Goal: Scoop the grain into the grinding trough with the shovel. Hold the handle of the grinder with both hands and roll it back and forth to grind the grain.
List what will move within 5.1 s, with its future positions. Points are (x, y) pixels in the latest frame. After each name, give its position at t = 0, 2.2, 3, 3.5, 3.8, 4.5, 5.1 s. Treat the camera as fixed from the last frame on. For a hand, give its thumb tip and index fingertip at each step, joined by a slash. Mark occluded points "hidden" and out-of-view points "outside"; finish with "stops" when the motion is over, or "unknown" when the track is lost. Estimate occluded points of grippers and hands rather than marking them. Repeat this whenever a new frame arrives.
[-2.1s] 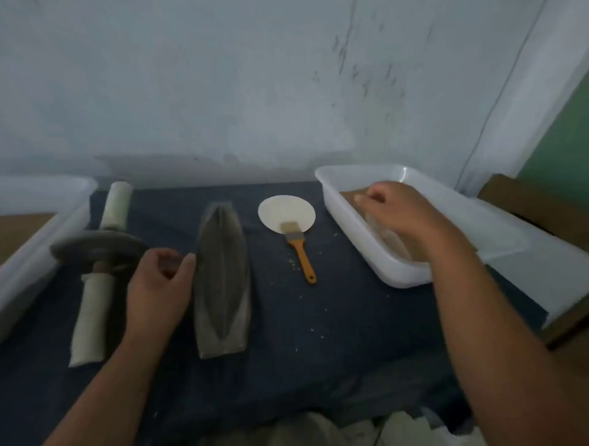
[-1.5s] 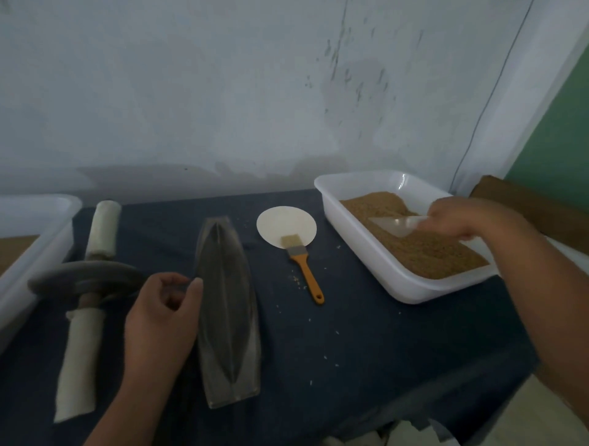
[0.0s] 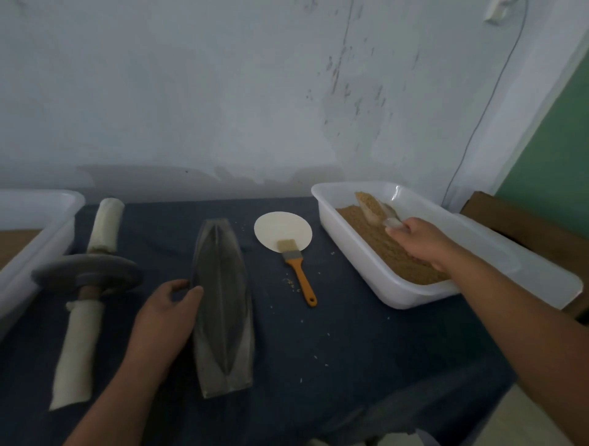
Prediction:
clear plastic scoop: (379, 213) (250, 301) (370, 235) (382, 247) stops
metal grinding wheel with wrapped handles: (87, 273) (87, 273) (87, 273) (87, 273) (94, 272) (163, 222) (224, 291)
left hand: (198, 286)/(192, 283) (178, 273)/(195, 301) (195, 288)/(201, 286) (143, 293)/(123, 301) (119, 327)/(70, 324) (108, 279)/(105, 261) (165, 311)/(166, 302)
right hand: (387, 225)/(393, 236) (304, 276)/(301, 278) (369, 249)/(387, 243) (286, 242)/(289, 249) (218, 263)/(215, 269) (236, 229)/(220, 168) (269, 298)/(280, 291)

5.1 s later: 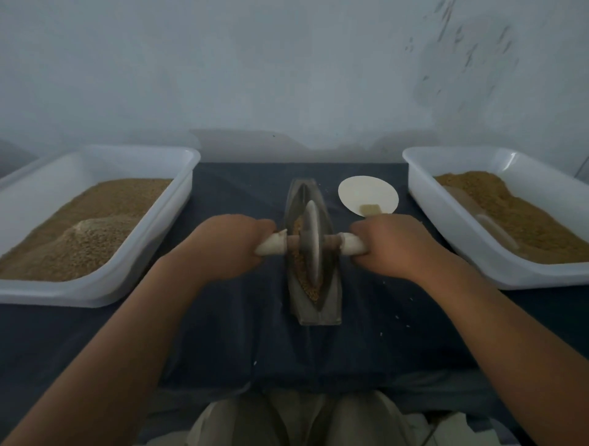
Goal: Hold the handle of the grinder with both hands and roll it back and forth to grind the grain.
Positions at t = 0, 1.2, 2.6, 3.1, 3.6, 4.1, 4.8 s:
metal grinding wheel with wrapped handles: (313, 243) (305, 213) (316, 214) (305, 210) (314, 237) (310, 246) (310, 240)
left hand: (266, 252)/(267, 245) (274, 220)/(257, 226) (275, 218)/(264, 215) (275, 216)/(258, 221) (267, 239)/(253, 242) (259, 260)/(247, 261) (262, 252)/(250, 252)
right hand: (355, 255)/(367, 250) (347, 210)/(360, 212) (343, 222)/(359, 229) (343, 209)/(360, 214) (350, 243)/(366, 244) (361, 245)/(376, 249) (359, 249)/(372, 248)

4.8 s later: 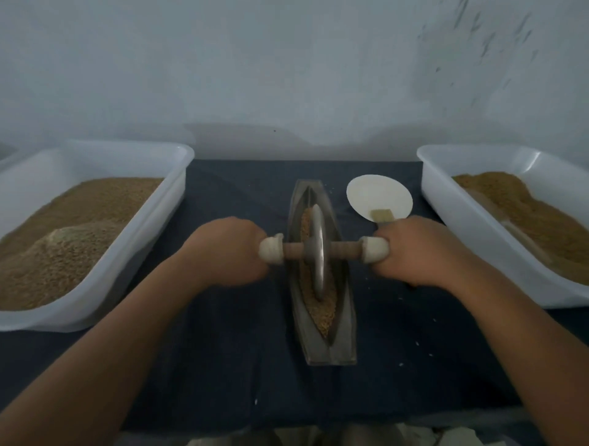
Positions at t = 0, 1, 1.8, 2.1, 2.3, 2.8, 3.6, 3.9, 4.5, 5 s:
metal grinding wheel with wrapped handles: (318, 251) (321, 236) (314, 259) (317, 215) (326, 250) (315, 223) (322, 257) (315, 213) (311, 213) (320, 227)
left hand: (263, 266)/(250, 265) (271, 242)/(254, 243) (264, 272)/(249, 275) (274, 220)/(257, 225) (265, 258)/(251, 256) (269, 236)/(255, 240) (259, 268)/(243, 266) (269, 221)/(257, 222) (275, 218)/(258, 226) (269, 232)/(253, 235)
right hand: (374, 263)/(388, 262) (365, 241)/(383, 248) (380, 262)/(399, 263) (362, 217)/(380, 226) (377, 264)/(392, 265) (364, 221)/(380, 224) (382, 267)/(393, 269) (358, 216)/(378, 225) (365, 217)/(380, 220) (361, 233)/(381, 240)

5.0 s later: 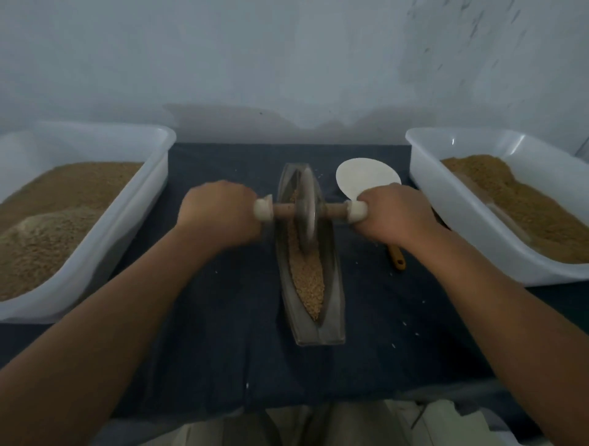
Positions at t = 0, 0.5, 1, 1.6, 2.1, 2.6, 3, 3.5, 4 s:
metal grinding wheel with wrapped handles: (307, 211) (310, 230) (313, 242) (315, 242) (309, 229) (302, 210) (307, 207) (314, 235) (309, 244)
left hand: (256, 217)/(239, 221) (253, 234)/(233, 241) (248, 249)/(230, 251) (250, 247)/(233, 249) (254, 236)/(237, 238) (253, 222)/(240, 226) (253, 214)/(241, 214) (251, 240)/(236, 242) (249, 252)/(228, 254)
right hand: (349, 216)/(369, 223) (359, 242)/(375, 242) (368, 258)/(382, 257) (368, 259)/(374, 258) (359, 236)/(377, 241) (353, 215)/(370, 219) (347, 207)/(367, 218) (362, 253)/(375, 250) (370, 260)/(369, 254)

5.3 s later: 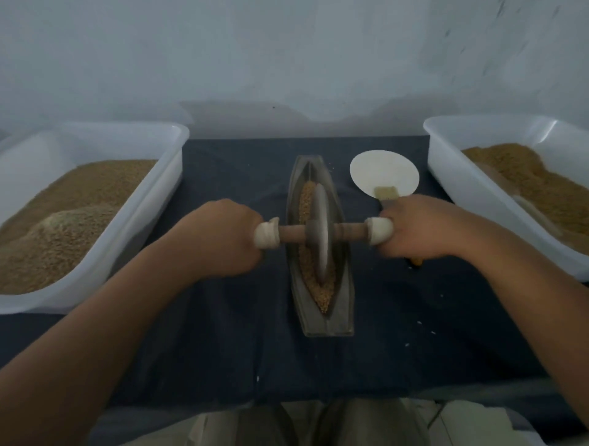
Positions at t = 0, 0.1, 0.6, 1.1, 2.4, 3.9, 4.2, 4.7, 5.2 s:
metal grinding wheel with wrapped handles: (321, 233) (316, 213) (322, 232) (317, 233) (321, 239) (316, 190) (326, 239) (317, 226) (315, 209)
left hand: (257, 245)/(241, 248) (262, 222)/(247, 226) (261, 241)/(242, 244) (260, 244)/(239, 249) (258, 248)/(236, 251) (265, 201)/(253, 201) (261, 243)/(238, 248) (257, 239)/(241, 243) (263, 222)/(248, 223)
right hand: (379, 250)/(382, 245) (367, 219)/(385, 222) (378, 245)/(393, 247) (383, 248)/(393, 245) (387, 256)/(388, 253) (360, 190)/(380, 197) (385, 260)/(391, 256) (379, 240)/(391, 238) (369, 215)/(384, 219)

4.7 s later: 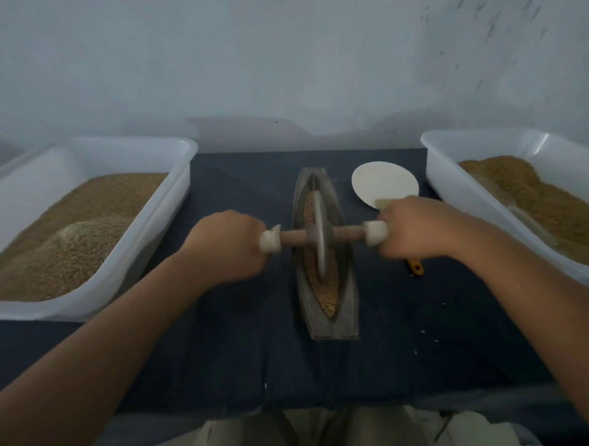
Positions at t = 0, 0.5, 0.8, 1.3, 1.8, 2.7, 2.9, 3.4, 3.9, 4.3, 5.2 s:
metal grinding wheel with wrapped handles: (320, 235) (318, 219) (316, 222) (325, 239) (325, 245) (317, 198) (324, 228) (316, 207) (319, 203) (321, 223) (328, 225)
left hand: (263, 248)/(247, 252) (267, 231)/(253, 233) (271, 228)/(250, 239) (264, 244)/(246, 249) (264, 253)/(243, 255) (271, 209)/(256, 210) (266, 236)/(252, 238) (268, 220)/(254, 224) (267, 211)/(257, 214) (266, 231)/(253, 235) (272, 223)/(254, 229)
right hand: (381, 249)/(392, 247) (370, 224)/(385, 228) (365, 220)/(385, 226) (383, 259)/(385, 255) (387, 263)/(387, 260) (363, 201)/(379, 206) (378, 243)/(387, 244) (367, 208)/(379, 211) (362, 202)/(377, 211) (369, 234)/(385, 234) (376, 246)/(387, 248)

